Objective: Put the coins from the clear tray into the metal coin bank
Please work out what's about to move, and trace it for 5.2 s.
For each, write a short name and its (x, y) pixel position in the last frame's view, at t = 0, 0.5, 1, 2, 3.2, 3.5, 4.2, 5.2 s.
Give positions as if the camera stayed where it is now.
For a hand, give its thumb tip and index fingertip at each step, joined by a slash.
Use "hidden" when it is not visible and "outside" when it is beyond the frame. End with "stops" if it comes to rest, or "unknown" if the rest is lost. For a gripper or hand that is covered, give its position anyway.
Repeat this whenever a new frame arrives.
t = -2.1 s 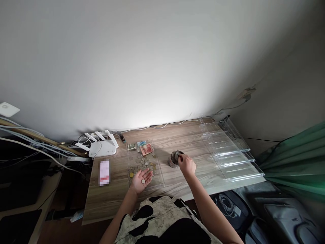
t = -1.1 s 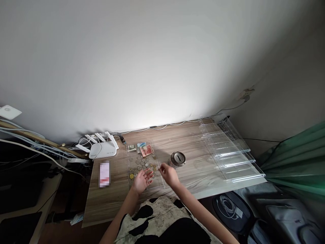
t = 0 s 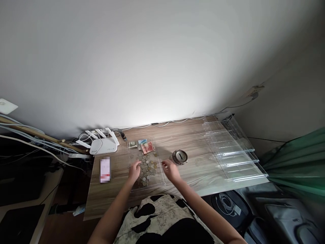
left hand: (140, 167)/(141, 162) (144, 153)/(146, 149) (138, 168)/(139, 162) (147, 179)/(144, 174) (128, 172)/(130, 167) (140, 171)/(142, 166) (139, 170)/(141, 167) (138, 170)/(143, 168)
right hand: (163, 164)/(161, 164) (143, 169)/(144, 160) (141, 161)/(141, 154) (148, 180)/(150, 176) (132, 182)/(131, 172) unknown

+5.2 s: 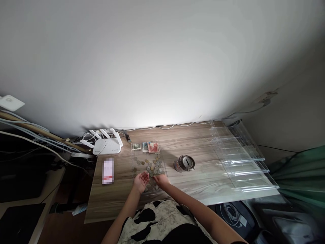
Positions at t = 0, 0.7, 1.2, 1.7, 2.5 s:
right hand: (152, 176)/(155, 183) (159, 188)/(155, 177) (158, 185)/(155, 184) (155, 175)/(154, 174) (159, 188)/(157, 188)

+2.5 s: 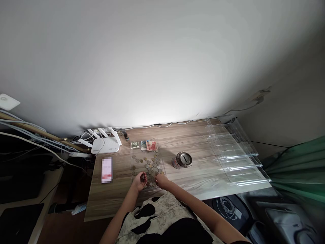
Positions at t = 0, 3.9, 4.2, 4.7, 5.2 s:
handful of coins: (143, 178) (153, 180) stops
small metal coin: hidden (169, 164) (187, 158) hidden hidden
left hand: (143, 172)/(144, 173) (155, 170)/(155, 178) (155, 173)/(156, 174) stops
right hand: (158, 184)/(155, 185) (171, 163)/(169, 164) (189, 159)/(187, 158) (174, 164)/(172, 162) (160, 174)/(157, 174)

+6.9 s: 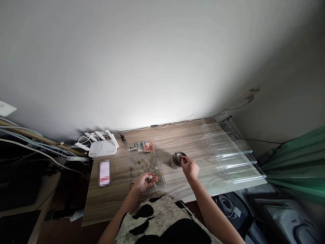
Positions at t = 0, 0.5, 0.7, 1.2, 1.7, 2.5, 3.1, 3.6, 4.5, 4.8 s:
small metal coin: hidden hidden hidden (169, 161) (181, 155) hidden hidden hidden hidden hidden
small metal coin: hidden hidden hidden hidden hidden (171, 159) (180, 155) hidden hidden hidden
small metal coin: hidden hidden hidden hidden hidden hidden hidden (155, 177) (181, 157) hidden
right hand: (182, 158)/(181, 158) (181, 158)/(179, 156) (161, 169)/(160, 169) (170, 163)/(168, 162) (181, 158)/(179, 156) (172, 161)/(171, 161) (181, 157)/(179, 155) (156, 178)/(154, 179) (183, 159)/(181, 159) (175, 161)/(171, 159)

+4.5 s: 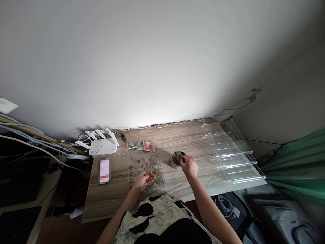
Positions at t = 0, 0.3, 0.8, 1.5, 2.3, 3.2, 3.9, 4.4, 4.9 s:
small metal coin: hidden hidden (154, 174) (178, 155) (180, 156) hidden hidden hidden hidden
small metal coin: hidden hidden hidden hidden hidden (152, 174) (181, 157) hidden hidden
silver coin: hidden hidden hidden hidden hidden hidden (148, 180) (149, 175) (164, 163)
left hand: (150, 175)/(151, 172) (150, 174)/(150, 168) (152, 175)/(153, 173) (151, 174)/(150, 175) (150, 175)/(151, 172) (154, 173)/(154, 178) (149, 174)/(149, 174) (144, 167)/(153, 169) (146, 170)/(152, 171)
right hand: (182, 158)/(180, 159) (174, 160)/(171, 158) (157, 174)/(156, 175) (177, 158)/(175, 156) (181, 159)/(179, 158) (154, 173)/(153, 176) (183, 158)/(182, 158) (165, 163)/(162, 162) (167, 163)/(165, 164)

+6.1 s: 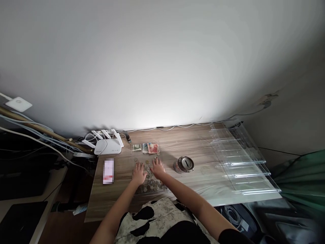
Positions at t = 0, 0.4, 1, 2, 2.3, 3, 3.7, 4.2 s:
handful of coins: hidden hidden hidden hidden hidden (142, 179) (147, 175) (149, 181)
left hand: (148, 172)/(146, 166) (147, 169)/(147, 162) (151, 183)/(149, 179) (149, 188)/(149, 187) (151, 189)/(151, 191) (144, 170)/(143, 177) (146, 169)/(149, 170) (150, 175)/(151, 176)
right hand: (150, 169)/(153, 161) (151, 163)/(152, 157) (153, 181)/(154, 176) (154, 187)/(156, 187) (153, 187)/(156, 190) (153, 167)/(152, 175) (149, 174)/(146, 171) (150, 181)/(150, 183)

